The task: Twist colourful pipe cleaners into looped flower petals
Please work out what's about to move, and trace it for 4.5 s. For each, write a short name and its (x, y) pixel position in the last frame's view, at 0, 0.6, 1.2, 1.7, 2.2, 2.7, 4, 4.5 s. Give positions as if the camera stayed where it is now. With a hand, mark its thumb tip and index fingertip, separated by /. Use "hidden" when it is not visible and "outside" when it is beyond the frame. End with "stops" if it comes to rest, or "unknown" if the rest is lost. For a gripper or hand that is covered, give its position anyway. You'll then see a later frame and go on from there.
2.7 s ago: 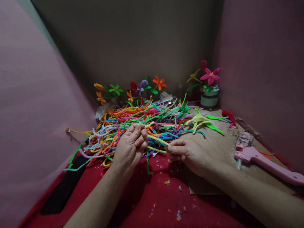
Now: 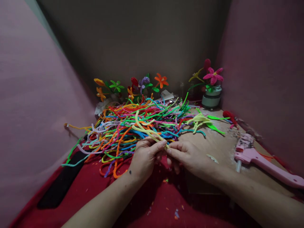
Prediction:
pale yellow pipe cleaner: (156, 136) (156, 136) (155, 138) (157, 138) (158, 137) (161, 141) (165, 149) (164, 161)
left hand: (166, 141)/(163, 151) (169, 142)/(165, 149) (167, 142)/(164, 150) (168, 142)/(164, 153) (168, 140)/(164, 150) (167, 141)/(164, 150) (163, 152)/(169, 147) (163, 164)/(165, 170)
right hand: (165, 151)/(168, 163) (168, 151)/(169, 150) (164, 152)/(169, 158) (169, 153)/(168, 160) (166, 147)/(171, 159) (166, 151)/(170, 159) (174, 154)/(173, 157) (171, 164)/(174, 173)

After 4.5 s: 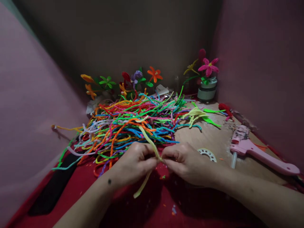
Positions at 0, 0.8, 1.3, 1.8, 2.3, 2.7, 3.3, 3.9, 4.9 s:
pale yellow pipe cleaner: (159, 158) (161, 150) (160, 148) (162, 146) (161, 150) (162, 148) (162, 151) (162, 149) (165, 143)
left hand: (158, 162)/(160, 167) (156, 155)/(159, 158) (155, 144)/(155, 152) (157, 149)/(158, 153) (156, 147)/(155, 154) (158, 145)/(159, 151) (161, 144)/(159, 147) (160, 143)/(161, 147) (157, 141)/(157, 138)
right hand: (166, 161)/(170, 171) (164, 157)/(162, 164) (161, 151)/(162, 159) (162, 150)/(164, 160) (161, 153)/(168, 165) (163, 152)/(168, 162) (156, 152)/(162, 162) (160, 152)/(164, 159) (163, 148)/(165, 151)

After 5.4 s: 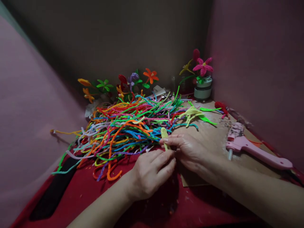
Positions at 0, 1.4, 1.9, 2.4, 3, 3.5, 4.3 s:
pale yellow pipe cleaner: (165, 136) (159, 138) (158, 139) (158, 141) (154, 143) (161, 136) (162, 140)
left hand: (171, 168)/(179, 163) (159, 152)/(160, 158) (158, 153)/(159, 158) (157, 154)/(159, 159) (159, 158)/(166, 150) (160, 146)/(157, 148) (158, 151)/(161, 153)
right hand: (162, 143)/(166, 145) (163, 144)/(164, 154) (162, 145)/(162, 153) (163, 147)/(162, 154) (163, 151)/(158, 156) (162, 142)/(162, 146) (161, 146)/(161, 146)

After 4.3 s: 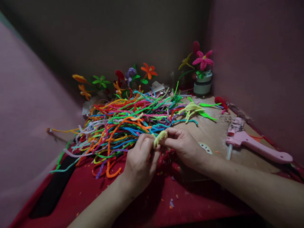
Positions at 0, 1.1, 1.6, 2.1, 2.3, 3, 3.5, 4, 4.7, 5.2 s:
pale yellow pipe cleaner: (161, 137) (162, 140) (162, 136) (165, 144) (161, 138) (158, 134) (158, 134) (160, 135) (161, 135) (157, 137)
left hand: (157, 148)/(160, 149) (166, 155)/(167, 145) (165, 144)/(162, 150) (164, 150)/(165, 156) (160, 143)/(160, 147) (157, 142)/(154, 146) (160, 146)/(157, 145) (159, 143)/(160, 144) (159, 143)/(162, 142) (160, 142)/(161, 145)
right hand: (160, 142)/(159, 143) (159, 143)/(162, 148) (159, 139)/(163, 144) (162, 131)/(165, 140) (160, 134)/(162, 138) (158, 146)/(158, 144) (164, 140)/(165, 143) (168, 142)/(168, 146) (162, 140)/(164, 145) (159, 144)/(164, 149)

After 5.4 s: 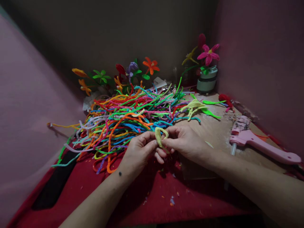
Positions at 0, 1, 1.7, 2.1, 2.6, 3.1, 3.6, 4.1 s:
pale yellow pipe cleaner: (160, 135) (167, 140) (168, 142) (167, 144) (167, 144) (165, 139) (161, 133) (162, 133)
left hand: (163, 140)/(164, 142) (169, 150)/(170, 151) (163, 152)/(160, 161) (168, 150)/(166, 156) (170, 156)/(168, 161) (166, 147)/(161, 154) (163, 143)/(160, 150) (160, 140)/(160, 145)
right hand: (161, 141)/(165, 145) (164, 132)/(169, 135) (164, 132)/(170, 136) (163, 135)/(169, 137) (164, 135)/(171, 137) (164, 132)/(171, 136) (160, 133)/(165, 137) (161, 141)/(164, 140)

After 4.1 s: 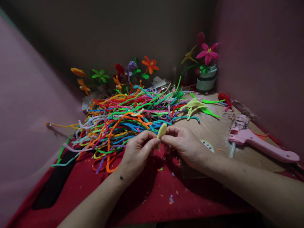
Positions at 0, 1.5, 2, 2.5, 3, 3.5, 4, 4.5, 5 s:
pale yellow pipe cleaner: (161, 132) (163, 131) (163, 132) (157, 139) (158, 149) (154, 145) (154, 145) (158, 143) (158, 143)
left hand: (159, 139)/(159, 145) (162, 139)/(160, 142) (162, 141)/(159, 143) (158, 141)/(160, 138) (157, 142)/(155, 147) (160, 147)/(159, 154) (160, 147)/(160, 151) (158, 139)/(156, 147) (158, 138)/(158, 145)
right hand: (160, 140)/(163, 139) (163, 139)/(166, 138) (159, 141)/(166, 142) (158, 152)/(162, 157) (158, 158)/(160, 161) (156, 160)/(157, 164) (159, 157)/(156, 162) (157, 152)/(161, 158) (158, 150)/(160, 156)

